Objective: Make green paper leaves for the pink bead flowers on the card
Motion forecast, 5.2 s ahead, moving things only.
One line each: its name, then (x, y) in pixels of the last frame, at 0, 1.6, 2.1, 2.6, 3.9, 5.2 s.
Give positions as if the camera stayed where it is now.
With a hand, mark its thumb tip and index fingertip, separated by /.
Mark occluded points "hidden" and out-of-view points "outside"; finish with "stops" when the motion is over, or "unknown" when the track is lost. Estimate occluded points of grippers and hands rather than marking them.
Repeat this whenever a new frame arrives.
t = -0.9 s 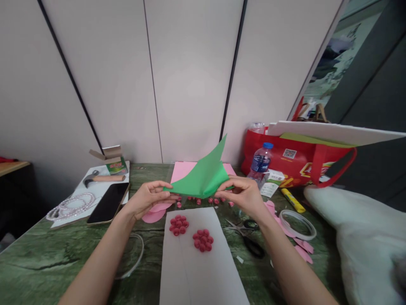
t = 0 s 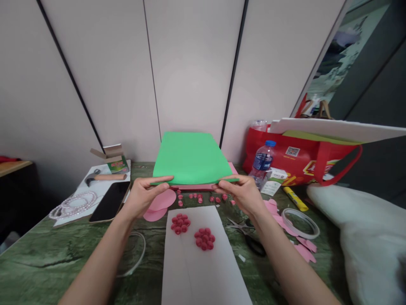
green paper sheet: (192, 159) (208, 179) (208, 182) (207, 177) (188, 180) (183, 181)
left hand: (170, 185)/(171, 178) (191, 191)/(169, 164) (194, 193)/(173, 162) unknown
right hand: (219, 182)/(219, 183) (206, 185)/(208, 186) (205, 186)/(209, 186) (201, 193)/(205, 187) (206, 188)/(215, 174) (202, 194)/(206, 186)

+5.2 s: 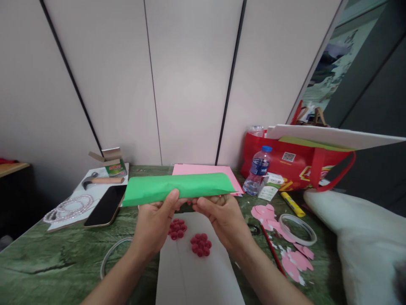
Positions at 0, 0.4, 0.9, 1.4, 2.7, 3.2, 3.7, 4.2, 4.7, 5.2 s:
green paper sheet: (179, 186) (184, 189) (179, 184) (184, 191) (192, 189) (155, 265) (144, 302) (152, 298) (157, 290) (145, 295)
black-handled scissors: (254, 230) (254, 230) (254, 230) (254, 230) (254, 230) (254, 230) (254, 230) (254, 230) (251, 233) (194, 256)
left hand: (183, 191)/(186, 195) (187, 194)/(188, 196) (184, 190)/(184, 194) (187, 197)/(188, 195) (156, 197)/(163, 194) unknown
right hand: (197, 199)/(201, 191) (202, 197)/(205, 192) (220, 185)/(222, 182) (209, 189)/(202, 191) (265, 165)/(249, 177) (213, 214)/(206, 208) (206, 236)/(211, 238) (213, 232)/(205, 235) (266, 244)/(248, 224) (185, 270)/(186, 246)

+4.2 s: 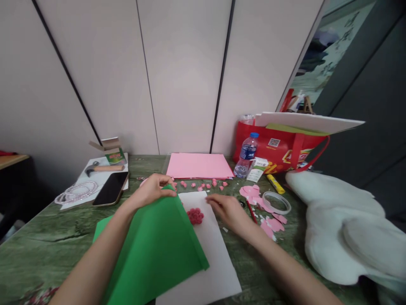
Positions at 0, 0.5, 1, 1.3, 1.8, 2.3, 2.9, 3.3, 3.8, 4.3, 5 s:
green paper sheet: (154, 246) (158, 241) (149, 238) (148, 235) (148, 233) (145, 232) (143, 231) stops
black-handled scissors: (242, 204) (234, 204) (179, 203) (176, 203) (177, 201) (175, 202) (175, 203) (176, 204) (178, 205) (179, 207) (174, 200)
left hand: (179, 195)/(175, 191) (178, 191)/(178, 191) (166, 186)/(169, 172) (162, 185)/(165, 170) (163, 184)/(165, 166) (162, 186)/(164, 166) stops
right hand: (203, 204)/(196, 206) (247, 213)/(234, 200) (178, 223)/(179, 210) (179, 233)/(182, 214) (178, 224)/(177, 216) (173, 226)/(173, 216) (173, 230)/(178, 220) (174, 230)/(177, 221) (174, 230)/(177, 220) (173, 232)/(177, 221) (182, 224)/(173, 219)

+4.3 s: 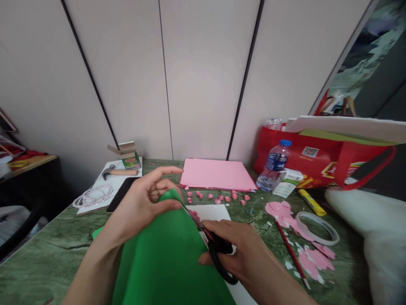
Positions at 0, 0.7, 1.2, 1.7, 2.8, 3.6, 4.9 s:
black-handled scissors: (212, 242) (213, 237) (208, 240) (207, 239) (216, 215) (219, 215) (219, 212)
left hand: (184, 203)/(183, 174) (185, 206)/(183, 176) (182, 207)/(180, 175) (182, 210)/(183, 177) (194, 200)/(195, 208) (209, 206)/(202, 221) (207, 205)/(202, 218)
right hand: (196, 263)/(200, 247) (208, 256)/(197, 248) (202, 250)/(192, 243) (202, 244)/(191, 243) (231, 228)/(209, 207) (232, 229)/(209, 208) (236, 224)/(206, 199)

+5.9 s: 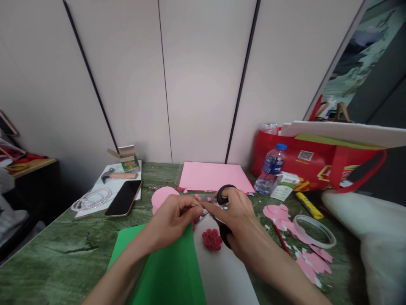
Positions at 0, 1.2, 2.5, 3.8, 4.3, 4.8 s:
black-handled scissors: (219, 213) (221, 216) (212, 225) (206, 253) stops
left hand: (205, 208)/(201, 224) (207, 217)/(208, 227) (190, 201)/(184, 210) (183, 210)/(176, 217) (183, 213)/(180, 203) (182, 212)/(180, 192)
right hand: (235, 227)/(200, 205) (242, 232)/(199, 207) (195, 238)/(203, 222) (184, 274)/(185, 257) (177, 280)/(181, 262) (177, 277)/(181, 266)

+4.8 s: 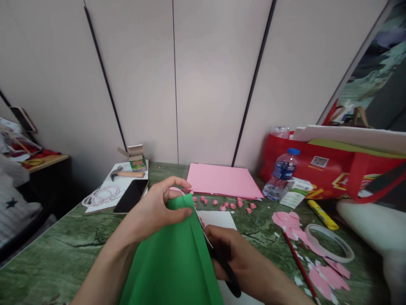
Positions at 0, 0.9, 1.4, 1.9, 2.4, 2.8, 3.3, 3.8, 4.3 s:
green paper sheet: (171, 264) (172, 263) (172, 262) (168, 261) (165, 263) (163, 268) (166, 270) (176, 271) (178, 272)
black-handled scissors: (217, 256) (216, 256) (213, 253) (211, 247) (209, 242) (212, 247) (212, 244) (234, 252) (242, 257)
left hand: (193, 212)/(190, 192) (194, 213)/(191, 190) (194, 213)/(193, 189) (195, 209)/(192, 182) (196, 209)/(195, 183) (198, 213)/(195, 188) (203, 216)/(198, 203) (210, 218)/(204, 206) (212, 222)/(213, 227)
right hand: (192, 279)/(193, 267) (196, 270)/(202, 263) (207, 269)/(194, 260) (205, 254)/(195, 251) (209, 256)/(195, 236) (216, 264)/(197, 238) (211, 263)/(199, 250) (214, 246)/(217, 246) (232, 277)/(222, 258)

